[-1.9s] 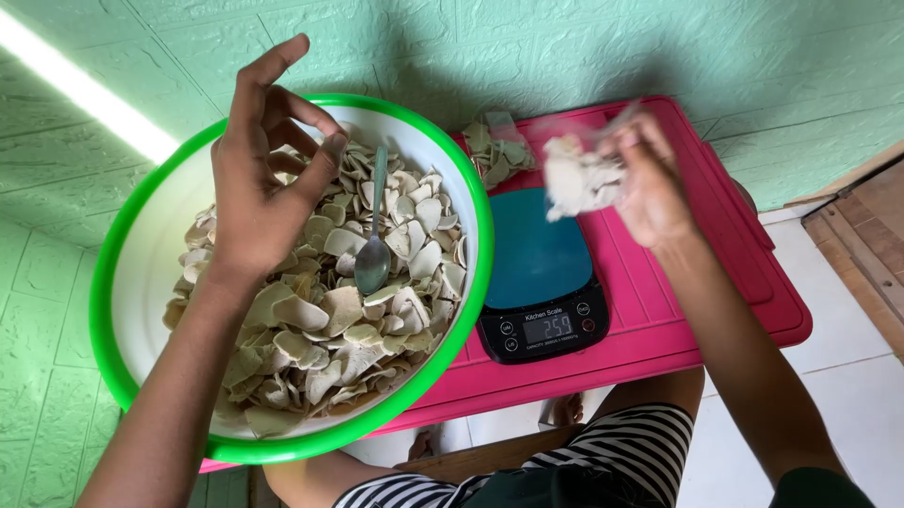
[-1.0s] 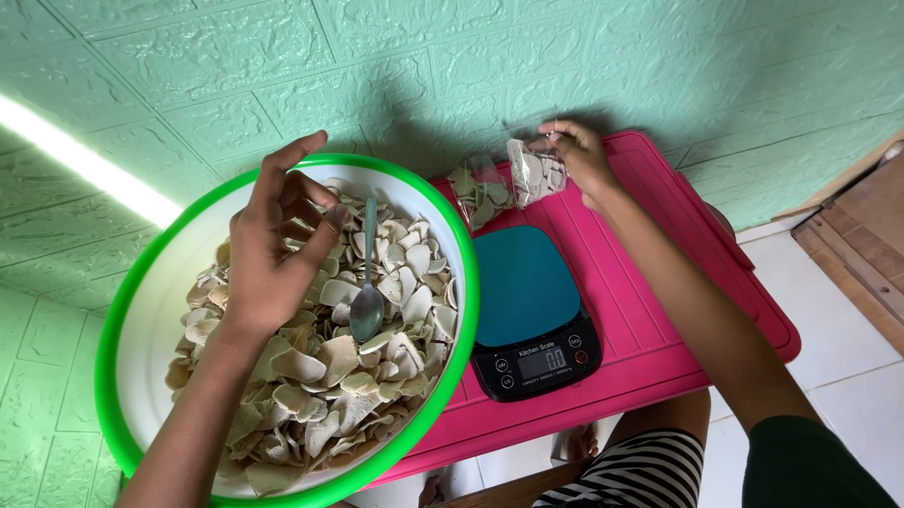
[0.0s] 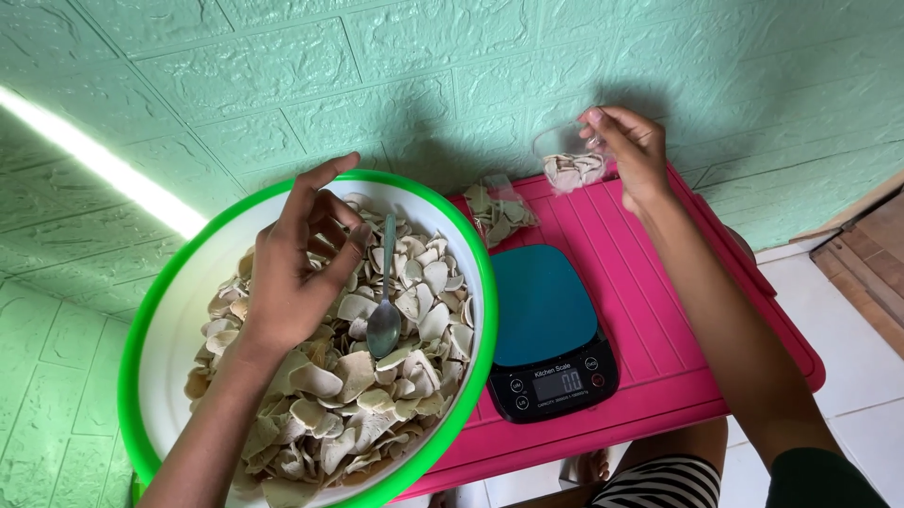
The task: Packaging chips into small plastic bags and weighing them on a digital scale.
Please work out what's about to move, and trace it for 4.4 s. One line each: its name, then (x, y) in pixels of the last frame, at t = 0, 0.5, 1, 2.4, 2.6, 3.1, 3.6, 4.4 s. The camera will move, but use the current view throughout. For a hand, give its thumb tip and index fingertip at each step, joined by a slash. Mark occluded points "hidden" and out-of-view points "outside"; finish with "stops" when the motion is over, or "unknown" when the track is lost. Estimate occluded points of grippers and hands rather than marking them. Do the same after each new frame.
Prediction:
small clear bag of chips: (572, 162) (549, 197) (541, 193) stops
small clear zip bag: hidden hidden hidden hidden hidden hidden outside (358, 165)
left hand: (363, 231)/(351, 163) (363, 234)/(352, 167) (310, 215)/(300, 158) (230, 467)/(217, 460) (179, 466)/(178, 468) (73, 485)/(61, 493) outside (343, 180)/(340, 145)
right hand: (592, 113)/(583, 115) (566, 142)/(548, 154) (584, 147)/(579, 128) (170, 417)/(188, 411) (193, 429)/(180, 423) (115, 438)/(118, 449) outside (381, 200)/(342, 128)

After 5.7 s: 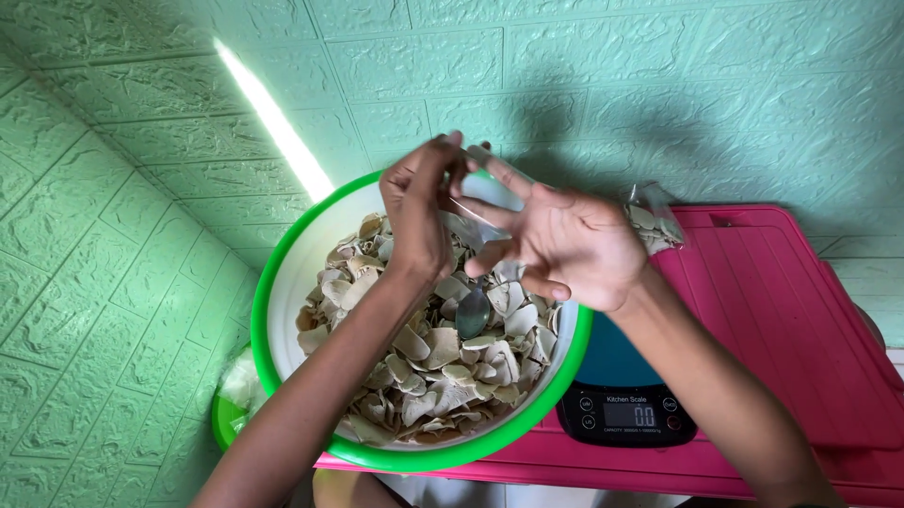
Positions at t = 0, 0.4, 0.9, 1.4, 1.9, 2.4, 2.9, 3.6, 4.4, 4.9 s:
small clear zip bag: (473, 195) (392, 161) (400, 170) (402, 167) (402, 168) (406, 169) (401, 169) (381, 156) (377, 160) (404, 167)
metal spoon: (475, 294) (475, 294) (487, 283) (522, 260) (491, 273) (458, 283) (446, 279) (429, 285) (469, 183) (408, 165)
left hand: (451, 141)/(455, 189) (330, 107)/(321, 133) (332, 106)/(323, 137) (331, 108)/(322, 137) (332, 118)/(325, 141) (336, 120)/(329, 140) (328, 118)/(322, 140) (309, 119)/(304, 139) (316, 125)/(311, 145) (366, 132)/(375, 132)
right hand: (534, 195)/(471, 158) (520, 245)/(479, 256) (511, 268)/(493, 255) (550, 249)/(547, 253) (511, 263)/(512, 266) (472, 284)/(479, 285) (466, 279)/(467, 283) (455, 282)/(448, 286) (515, 180)/(511, 186) (431, 158)/(441, 169)

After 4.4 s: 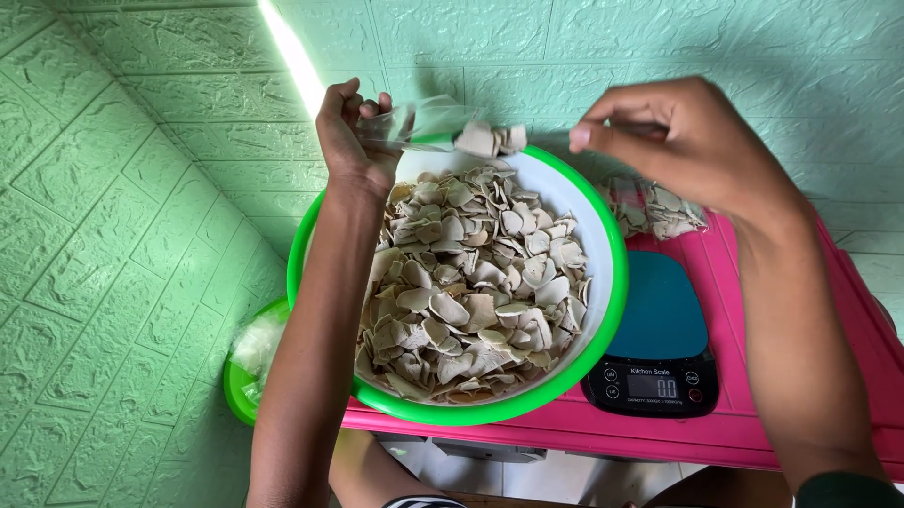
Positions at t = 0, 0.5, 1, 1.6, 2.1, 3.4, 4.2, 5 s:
small clear zip bag: (417, 124) (441, 134) (459, 135) (450, 124) (423, 113) (429, 111) (443, 118) (438, 124)
metal spoon: (534, 138) (465, 123) (484, 125) (485, 120) (515, 158) (535, 190) (485, 226) (494, 232)
left hand: (359, 85)/(353, 105) (407, 95)/(414, 97) (428, 103)/(441, 116) (406, 104)/(429, 116) (374, 91)/(393, 95) (378, 93)/(412, 98) (393, 98)/(415, 113) (396, 104)/(413, 111)
right hand: (573, 141)/(565, 149) (484, 119)/(490, 132) (505, 120)/(508, 140) (518, 113)/(511, 135) (551, 156)/(545, 162) (579, 173)/(562, 178) (493, 226)/(510, 240) (501, 233)/(517, 247)

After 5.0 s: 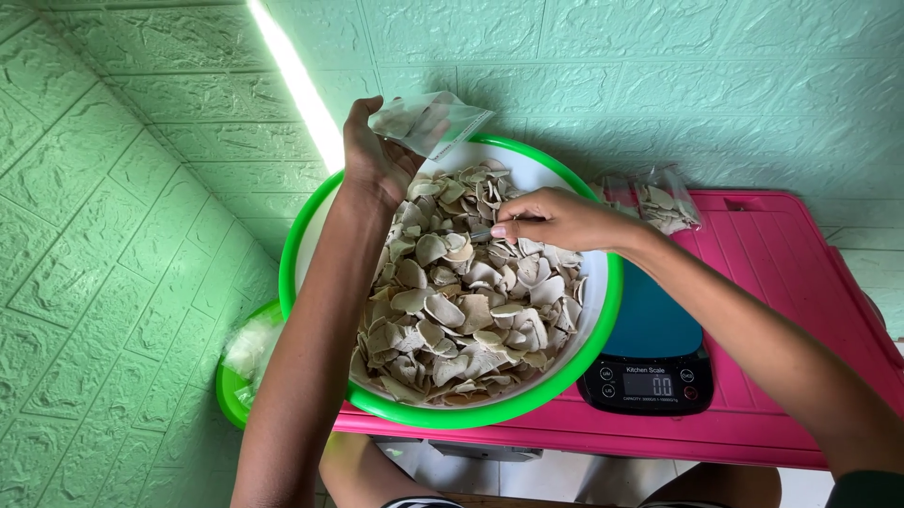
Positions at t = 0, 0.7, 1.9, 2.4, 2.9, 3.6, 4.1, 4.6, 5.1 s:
small clear zip bag: (429, 124) (424, 131) (431, 123) (437, 125) (436, 121) (437, 123) (435, 130) (423, 130) (424, 142)
metal spoon: (487, 233) (537, 120) (489, 183) (543, 178) (546, 205) (510, 225) (500, 240) (516, 222) (556, 134)
left hand: (387, 105)/(404, 111) (390, 110)/(412, 115) (388, 103)/(402, 114) (397, 100)/(420, 107) (396, 91)/(426, 107) (393, 95)/(422, 109) (387, 99)/(412, 116) (375, 100)/(396, 118) (387, 125)/(405, 141)
right hand: (494, 234)/(511, 248) (571, 117)/(576, 139) (533, 188)/(518, 192) (585, 178)/(585, 193) (559, 189)/(605, 206) (518, 220)/(549, 240) (501, 238)/(527, 252) (511, 214)/(534, 229) (581, 122)/(599, 149)

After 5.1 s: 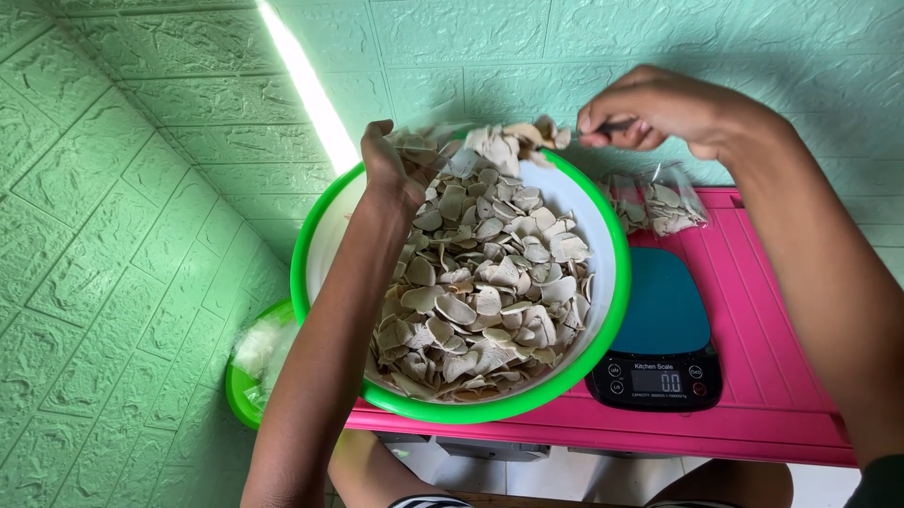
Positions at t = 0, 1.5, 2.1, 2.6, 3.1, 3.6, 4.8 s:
small clear zip bag: (431, 145) (449, 119) (438, 131) (450, 125) (444, 134) (440, 140) (446, 137)
metal spoon: (562, 135) (511, 92) (488, 102) (503, 106) (528, 75) (495, 182) (539, 185)
left hand: (393, 128)/(411, 144) (403, 127)/(436, 118) (383, 124)/(442, 108) (408, 111)/(463, 100) (412, 90)/(433, 102) (410, 118)/(416, 105) (398, 113)/(435, 129)
right hand: (587, 124)/(605, 150) (550, 76)/(531, 80) (519, 89)/(513, 100) (532, 93)/(517, 90) (568, 72)/(564, 71) (534, 184)/(526, 190) (568, 173)/(568, 181)

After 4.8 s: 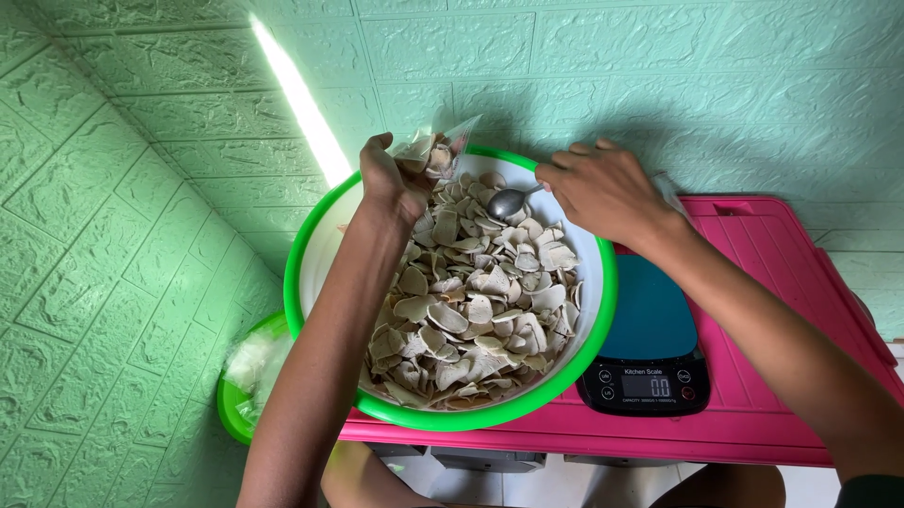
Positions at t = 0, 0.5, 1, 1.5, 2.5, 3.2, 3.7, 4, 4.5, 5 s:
small clear zip bag: (435, 150) (435, 151) (425, 148) (419, 148) (415, 150) (428, 140) (425, 134) (417, 114) (416, 79) (464, 122)
metal spoon: (525, 195) (527, 202) (531, 227) (488, 243) (514, 145) (481, 96) (489, 245) stops
left hand: (388, 127)/(424, 142) (395, 133)/(426, 141) (379, 135)/(424, 134) (377, 132)/(415, 134) (386, 143)/(408, 142) (394, 144)/(431, 140) (389, 129)/(426, 135) (379, 121)/(414, 101) (391, 109)/(396, 99) (464, 140)/(450, 109)
right hand: (554, 183)/(554, 191) (550, 183)/(560, 197) (549, 204)/(572, 221) (494, 236)/(500, 255) (542, 126)/(542, 162) (512, 86)/(507, 99) (504, 184)/(497, 184) (440, 147)/(456, 134) (455, 61)/(451, 60) (464, 68)/(456, 62)

